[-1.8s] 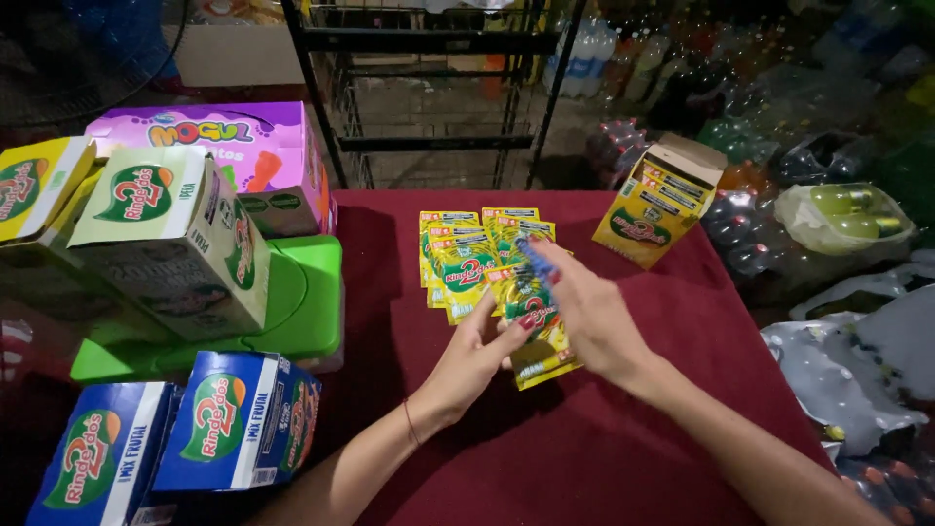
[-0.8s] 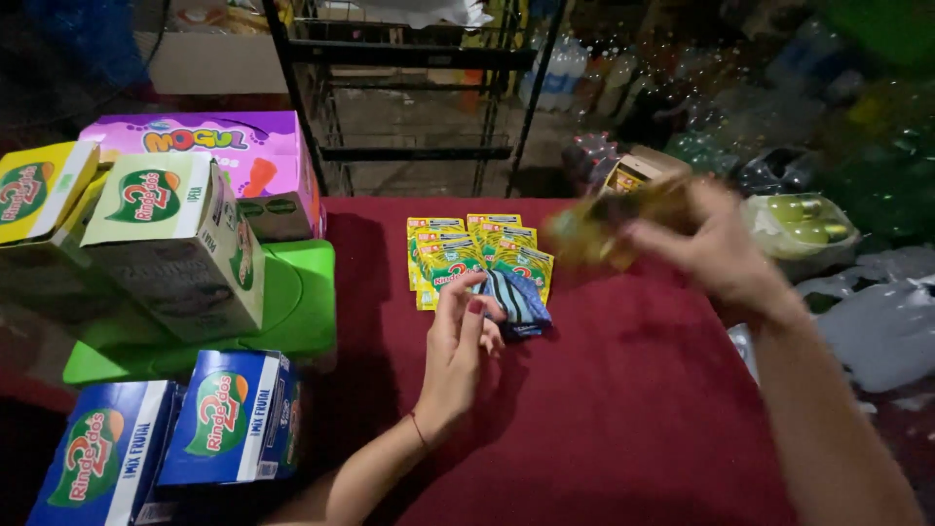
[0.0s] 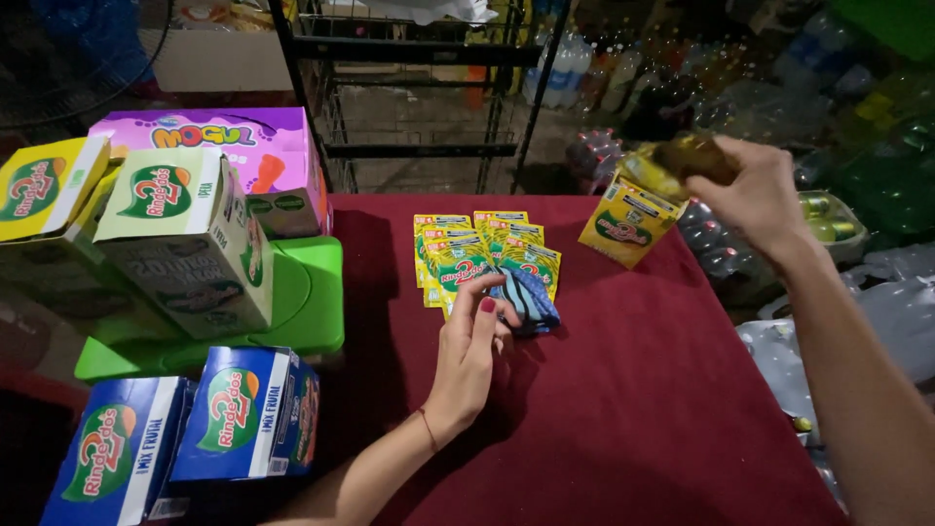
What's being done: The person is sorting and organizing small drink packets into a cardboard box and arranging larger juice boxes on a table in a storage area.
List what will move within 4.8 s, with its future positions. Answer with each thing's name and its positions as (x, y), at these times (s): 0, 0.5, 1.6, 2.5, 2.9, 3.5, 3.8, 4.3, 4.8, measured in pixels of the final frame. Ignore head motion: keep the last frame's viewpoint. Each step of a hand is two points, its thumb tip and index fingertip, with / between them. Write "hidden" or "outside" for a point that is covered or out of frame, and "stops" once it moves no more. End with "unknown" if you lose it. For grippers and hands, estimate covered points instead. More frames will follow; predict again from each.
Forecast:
blue patterned cloth: (526, 301) (526, 301) (519, 285) (603, 264) (563, 278) (498, 311) (487, 348) (518, 284) (482, 339)
yellow drink packet: (672, 165) (645, 187) hidden hidden hidden hidden hidden hidden hidden
yellow drink packet: (538, 267) (538, 267) (538, 267) (550, 248) (482, 301) (455, 288) (453, 290) (449, 294) (458, 281)
left hand: (492, 300)/(509, 283) (490, 300)/(510, 284) (470, 289)/(477, 268) (510, 300)/(534, 303) (471, 273)/(496, 280) (453, 266)/(469, 281) (441, 284)/(476, 280) (436, 283)/(458, 269) (439, 278)/(491, 284)
right hand: (689, 186)/(686, 166) (625, 167)/(621, 166) (506, 316)/(516, 269) (580, 243)/(577, 233) (566, 265)/(565, 247) (531, 342)/(488, 309) (506, 364)/(468, 354) (537, 320)/(498, 291) (511, 363)/(462, 339)

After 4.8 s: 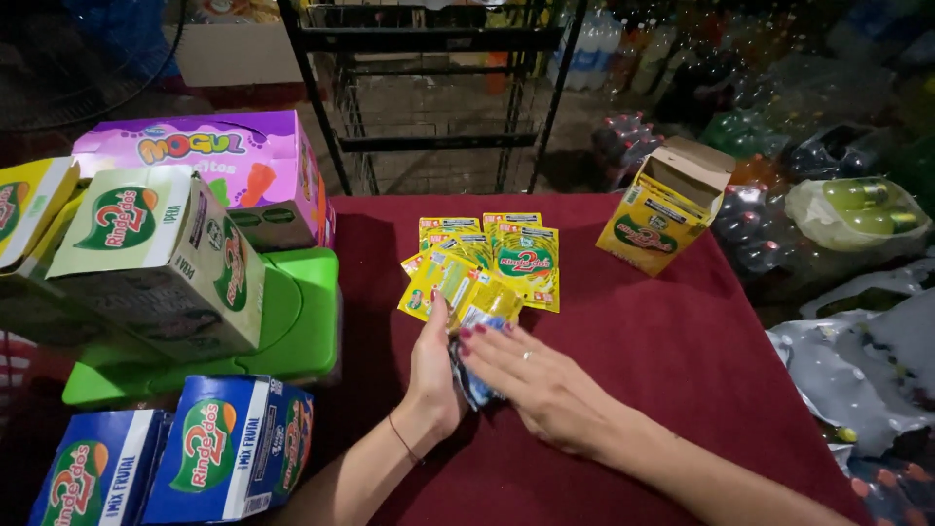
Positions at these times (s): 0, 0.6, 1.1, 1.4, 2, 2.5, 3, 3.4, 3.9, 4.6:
blue patterned cloth: (476, 373) (477, 365) (487, 330) (483, 358) (506, 333) (567, 320) (499, 371) (520, 336) (492, 343) (502, 324)
yellow drink packet: (460, 297) (493, 300) (478, 308) (511, 317) (483, 308) (494, 324) (468, 307) (456, 305) (461, 303) (485, 316)
left hand: (441, 292)/(497, 297) (433, 293)/(493, 277) (442, 301)/(506, 284) (439, 302)/(529, 297) (454, 324)/(480, 290) (497, 315)/(514, 300) (462, 303)/(490, 291) (443, 300)/(466, 286) (432, 293)/(492, 276) (441, 303)/(476, 277)
right hand: (519, 382)/(466, 357) (476, 444)/(472, 347) (480, 428)/(486, 321) (487, 461)/(474, 345) (536, 355)/(506, 319) (536, 322)/(537, 305) (520, 382)/(488, 372) (548, 346)/(513, 325) (509, 374)/(486, 336) (496, 412)/(501, 313)

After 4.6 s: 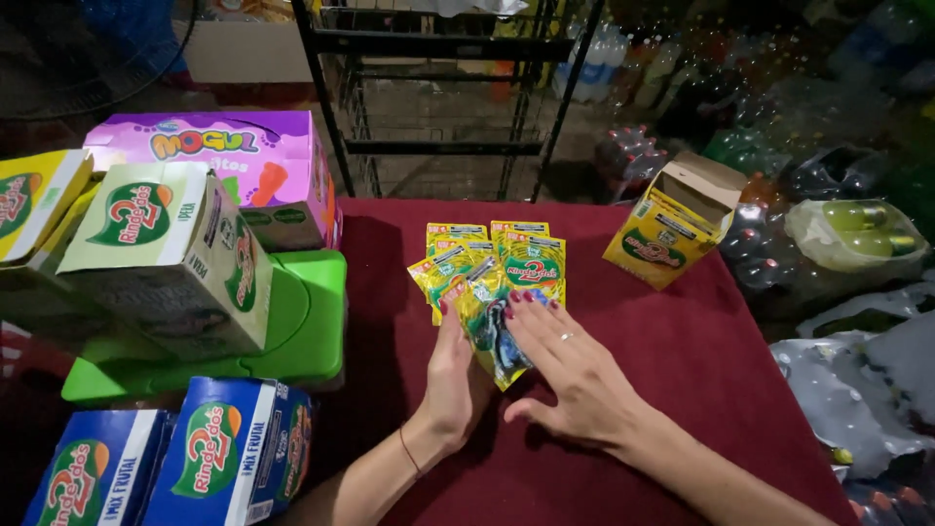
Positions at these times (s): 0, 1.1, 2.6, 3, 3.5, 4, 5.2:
blue patterned cloth: (511, 330) (519, 320) (556, 319) (556, 319) (556, 319) (543, 309) (577, 296)
yellow drink packet: (492, 321) (527, 364) (777, 157) (720, 182) hidden hidden hidden
yellow drink packet: (444, 278) (444, 278) (444, 278) (444, 278) (444, 278) (444, 278) (506, 280)
left hand: (450, 307)/(485, 282) (537, 353)/(548, 311) (504, 327)/(515, 307) (504, 327)/(517, 311) (502, 327)/(513, 310) (480, 323)/(489, 301) (500, 326)/(474, 292)
right hand: (501, 419)/(510, 319) (526, 391)/(523, 296) (783, 176)/(790, 149) (730, 198)/(720, 191) (647, 216)/(667, 207) (516, 345)/(529, 285) (553, 297)/(544, 276)

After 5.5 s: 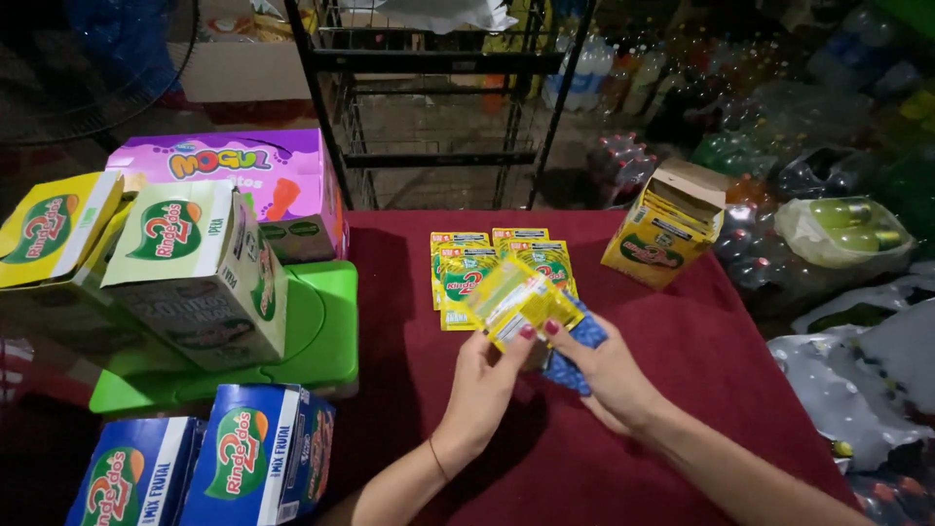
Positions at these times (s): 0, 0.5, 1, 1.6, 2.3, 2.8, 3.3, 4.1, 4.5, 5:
blue patterned cloth: (574, 355) (565, 321) (496, 346) (497, 352) (506, 324) (517, 313) (524, 317) (514, 312) (529, 315) (564, 326)
yellow drink packet: (520, 307) (497, 307) (469, 293) (466, 296) (467, 292) (486, 298) (496, 308) (517, 359) (525, 349) (507, 290)
left hand: (531, 331)/(536, 315) (494, 329)/(501, 312) (449, 311)/(477, 299) (449, 304)/(488, 292) (457, 303)/(482, 285) (467, 303)/(504, 281) (470, 306)/(521, 287) (484, 318)/(538, 305) (491, 325)/(536, 308) (484, 312)/(479, 276)
right hand: (551, 327)/(539, 312) (552, 322)/(550, 291) (525, 381)/(484, 371) (517, 396)/(477, 375) (487, 431)/(489, 327) (495, 425)/(503, 310) (502, 392)/(518, 293) (492, 457)/(493, 329) (505, 402)/(525, 289) (555, 338)/(538, 304)

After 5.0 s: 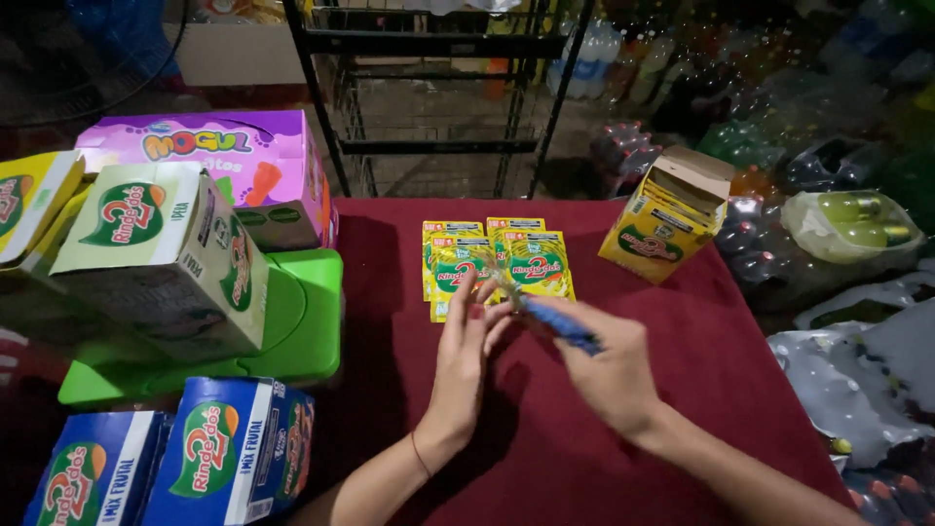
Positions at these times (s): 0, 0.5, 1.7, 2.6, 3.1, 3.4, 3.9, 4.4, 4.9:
blue patterned cloth: (560, 323) (572, 306) (500, 344) (502, 326) (501, 343) (524, 304) (498, 343) (522, 304) (563, 297)
yellow drink packet: (500, 285) (486, 305) (460, 293) (480, 289) (499, 296) (492, 305) (516, 312) (513, 349) (518, 331)
left hand: (477, 307)/(473, 269) (473, 301)/(504, 296) (449, 298)/(481, 285) (447, 296)/(511, 282) (459, 304)/(518, 290) (464, 304)/(512, 278) (451, 303)/(519, 296) (487, 301)/(526, 286) (499, 316)/(496, 286)
right hand: (551, 335)/(533, 299) (563, 313)/(552, 278) (519, 388)/(483, 348) (511, 381)/(486, 330) (504, 397)/(481, 344) (522, 355)/(505, 296) (499, 400)/(475, 347) (520, 346)/(506, 291) (576, 287)/(564, 259)

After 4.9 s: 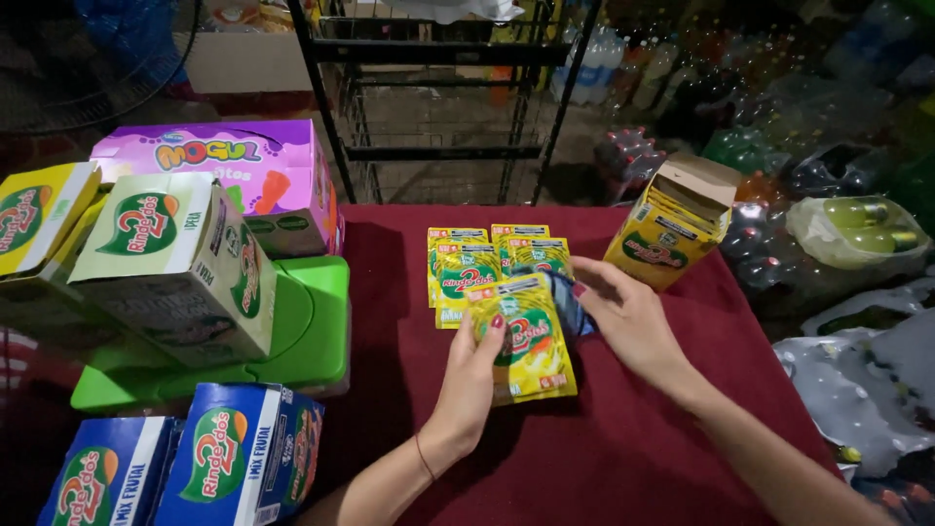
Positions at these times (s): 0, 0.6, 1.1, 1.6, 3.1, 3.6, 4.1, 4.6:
blue patterned cloth: (567, 304) (537, 303) (537, 303) (537, 303) (537, 303) (536, 284) (525, 339) (526, 331)
yellow drink packet: (522, 338) (566, 308) (599, 303) (741, 166) hidden hidden hidden hidden
left hand: (503, 322)/(500, 292) (542, 351)/(523, 306) (531, 346)/(507, 301) (517, 335)/(515, 303) (488, 323)/(513, 305) (500, 324)/(484, 296) (501, 322)/(495, 321) (503, 322)/(495, 309)
right hand: (580, 293)/(567, 266) (582, 331)/(596, 320) (627, 305)/(622, 279) (752, 163)/(746, 133) (560, 286)/(559, 262) (561, 281)/(549, 256) (556, 273)/(532, 274) (518, 333)/(507, 305)

